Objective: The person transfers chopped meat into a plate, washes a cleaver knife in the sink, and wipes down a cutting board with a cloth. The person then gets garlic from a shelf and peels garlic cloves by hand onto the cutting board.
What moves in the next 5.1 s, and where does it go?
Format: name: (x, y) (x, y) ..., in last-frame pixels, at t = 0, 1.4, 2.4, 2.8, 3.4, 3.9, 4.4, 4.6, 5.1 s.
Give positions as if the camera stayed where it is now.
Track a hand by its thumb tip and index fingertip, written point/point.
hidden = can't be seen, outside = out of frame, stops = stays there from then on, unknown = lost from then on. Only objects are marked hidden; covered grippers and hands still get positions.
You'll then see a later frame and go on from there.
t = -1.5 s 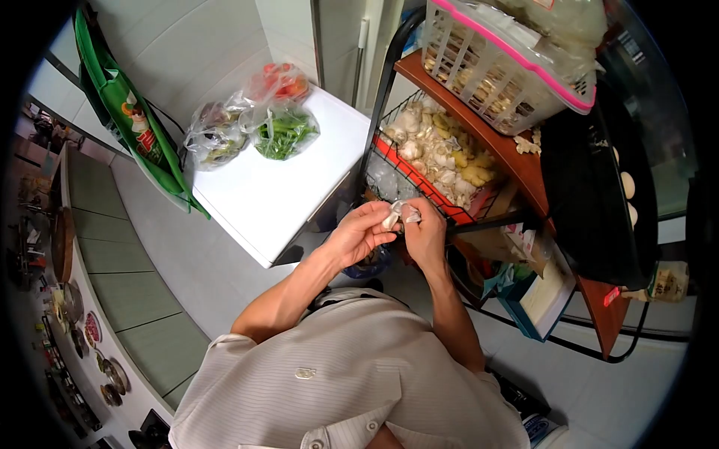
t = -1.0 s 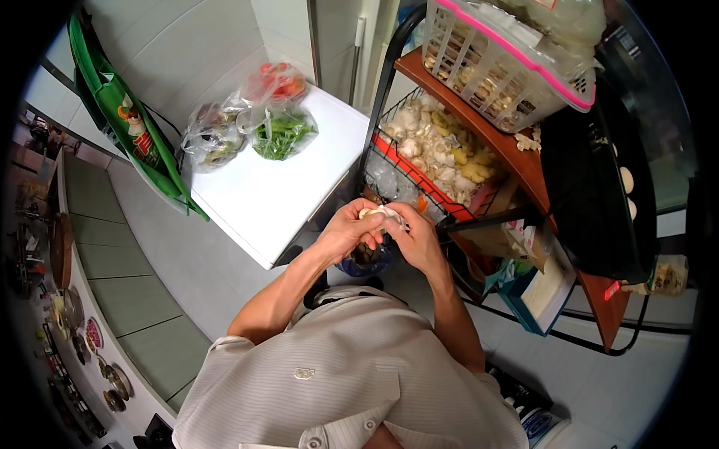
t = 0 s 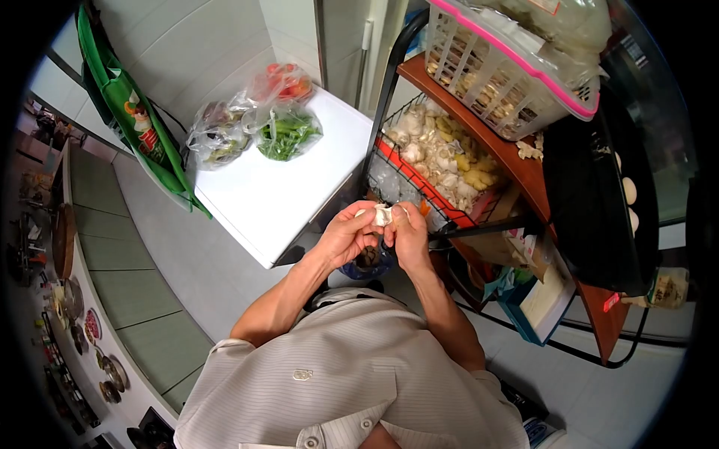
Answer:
small garlic clove: hidden (354, 221) (318, 269) (255, 281) (135, 300) (99, 247) (85, 225) (78, 214) (60, 223)
large garlic clove: (361, 213) (349, 235) (319, 287) hidden hidden hidden hidden hidden hidden
left hand: (372, 212)/(379, 207) (358, 203)/(365, 216) (310, 263)/(322, 267) (252, 279)/(262, 288) (136, 303)/(141, 296) (103, 250)/(102, 246) (86, 227)/(88, 226) (78, 215)/(80, 215) (61, 222)/(63, 224)
right hand: (395, 206)/(387, 213) (425, 169)/(433, 176) (325, 268)/(320, 261) (259, 284)/(255, 277) (136, 295)/(135, 294) (101, 243)/(102, 243) (86, 222)/(86, 223) (80, 211)/(81, 212) (68, 207)/(67, 208)

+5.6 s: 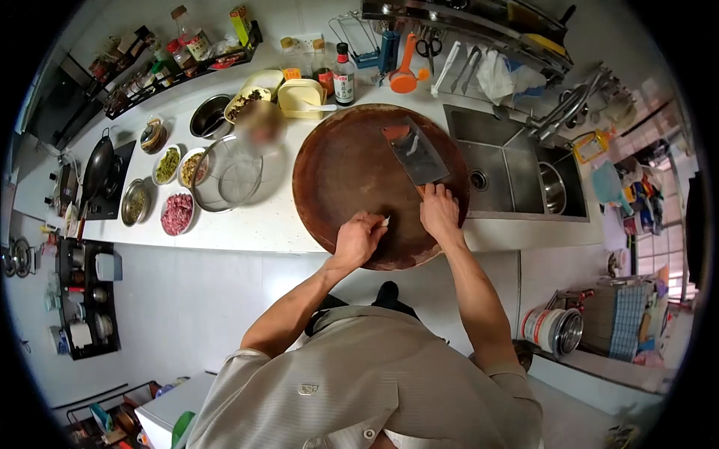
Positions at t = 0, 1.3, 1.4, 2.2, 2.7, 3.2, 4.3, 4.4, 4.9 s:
cleaver with wooden handle: (418, 158) (402, 232) (403, 233) (429, 221) (450, 230) (421, 234) (422, 229) (432, 212) (427, 162)
small garlic clove: (385, 222) hidden hidden (363, 224) stops
large garlic clove: hidden (349, 238) (350, 239) (380, 241) (407, 219) hidden hidden (404, 218) (404, 218)
left hand: (383, 230)/(382, 219) (358, 241)/(357, 229) (358, 242)/(357, 231) (387, 249)/(383, 230) (406, 230)/(405, 204) (366, 225)/(364, 213) stops
right hand: (429, 202)/(432, 189) (402, 286)/(414, 282) (405, 289)/(416, 286) (423, 276)/(434, 270) (441, 282)/(450, 282) (420, 288)/(433, 283) (428, 278)/(440, 275) (432, 264)/(444, 260) (422, 208)/(432, 197)

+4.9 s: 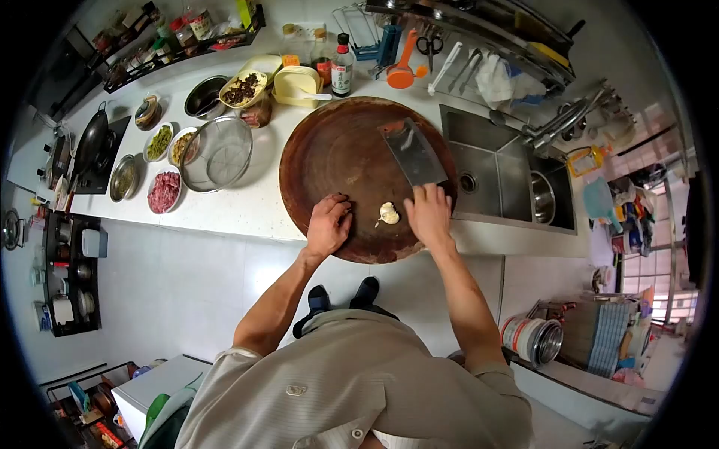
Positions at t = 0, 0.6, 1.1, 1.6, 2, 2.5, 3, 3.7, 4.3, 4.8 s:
large garlic clove: (389, 212) (377, 214) (372, 216) (376, 209) (378, 210) (375, 204) (376, 200) (380, 203) (388, 207) (388, 209)
left hand: (348, 216)/(348, 205) (359, 216)/(357, 209) (362, 215)/(366, 220) (369, 211)/(373, 216) (371, 210)/(375, 213) (365, 203)/(370, 208) (364, 200)/(370, 204) (372, 201)/(377, 210) (364, 202)/(369, 207) (363, 215)/(368, 217)
right hand: (407, 203)/(418, 194) (380, 223)/(384, 208) (376, 227)/(380, 204) (375, 224)/(380, 200) (385, 200)/(383, 196) (385, 204)/(379, 204) (387, 200)/(382, 196) (382, 213)/(381, 202) (392, 209)/(386, 202) (392, 212)/(388, 205)

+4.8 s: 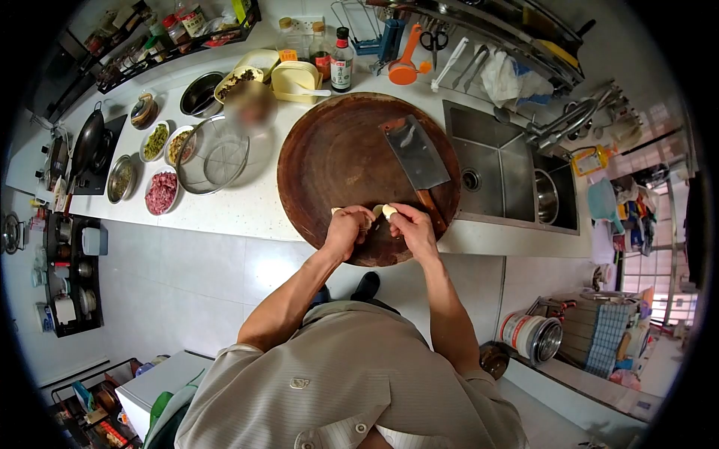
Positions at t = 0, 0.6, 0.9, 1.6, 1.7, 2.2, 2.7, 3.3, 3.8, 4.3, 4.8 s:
small garlic clove: (335, 210) (335, 210) (335, 210) (335, 210) (335, 214) (339, 212) (343, 215) (360, 214) (361, 214) (372, 207) (368, 209)
left hand: (364, 218)/(369, 220) (382, 224)/(376, 236) (370, 213)/(381, 224) (303, 215)/(310, 221) (310, 217)/(316, 224) (337, 218)/(339, 221) (341, 214)/(346, 219) (351, 208)/(358, 217) (367, 218)/(367, 211) (349, 209)/(352, 206) (366, 217)/(364, 203)
right hand: (393, 215)/(389, 207) (402, 207)/(401, 197) (393, 217)/(391, 207) (346, 214)/(344, 204) (344, 211)/(343, 203) (346, 214)/(350, 213) (351, 218)/(350, 213) (369, 218)/(368, 219) (369, 218)/(371, 218) (382, 207)/(384, 206) (378, 211)/(381, 210)

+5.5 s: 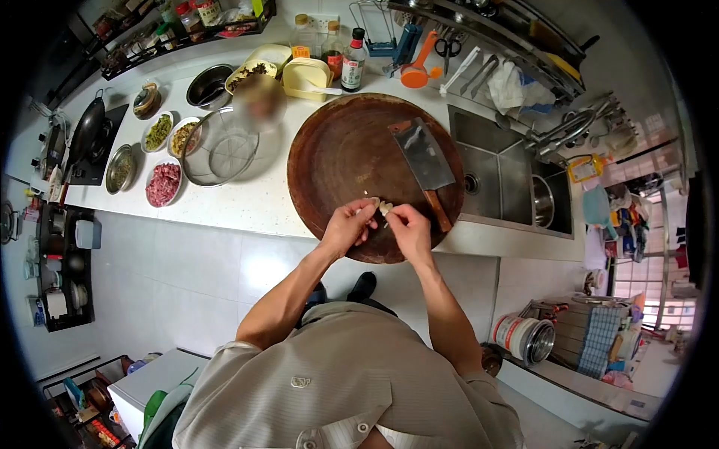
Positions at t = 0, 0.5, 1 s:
small garlic clove: (385, 208) (365, 203) (370, 201)
left hand: (373, 208)/(377, 209) (330, 215)/(334, 218) (345, 212)/(349, 216)
right hand: (389, 214)/(391, 214) (364, 212)/(367, 203) (356, 228)/(352, 220)

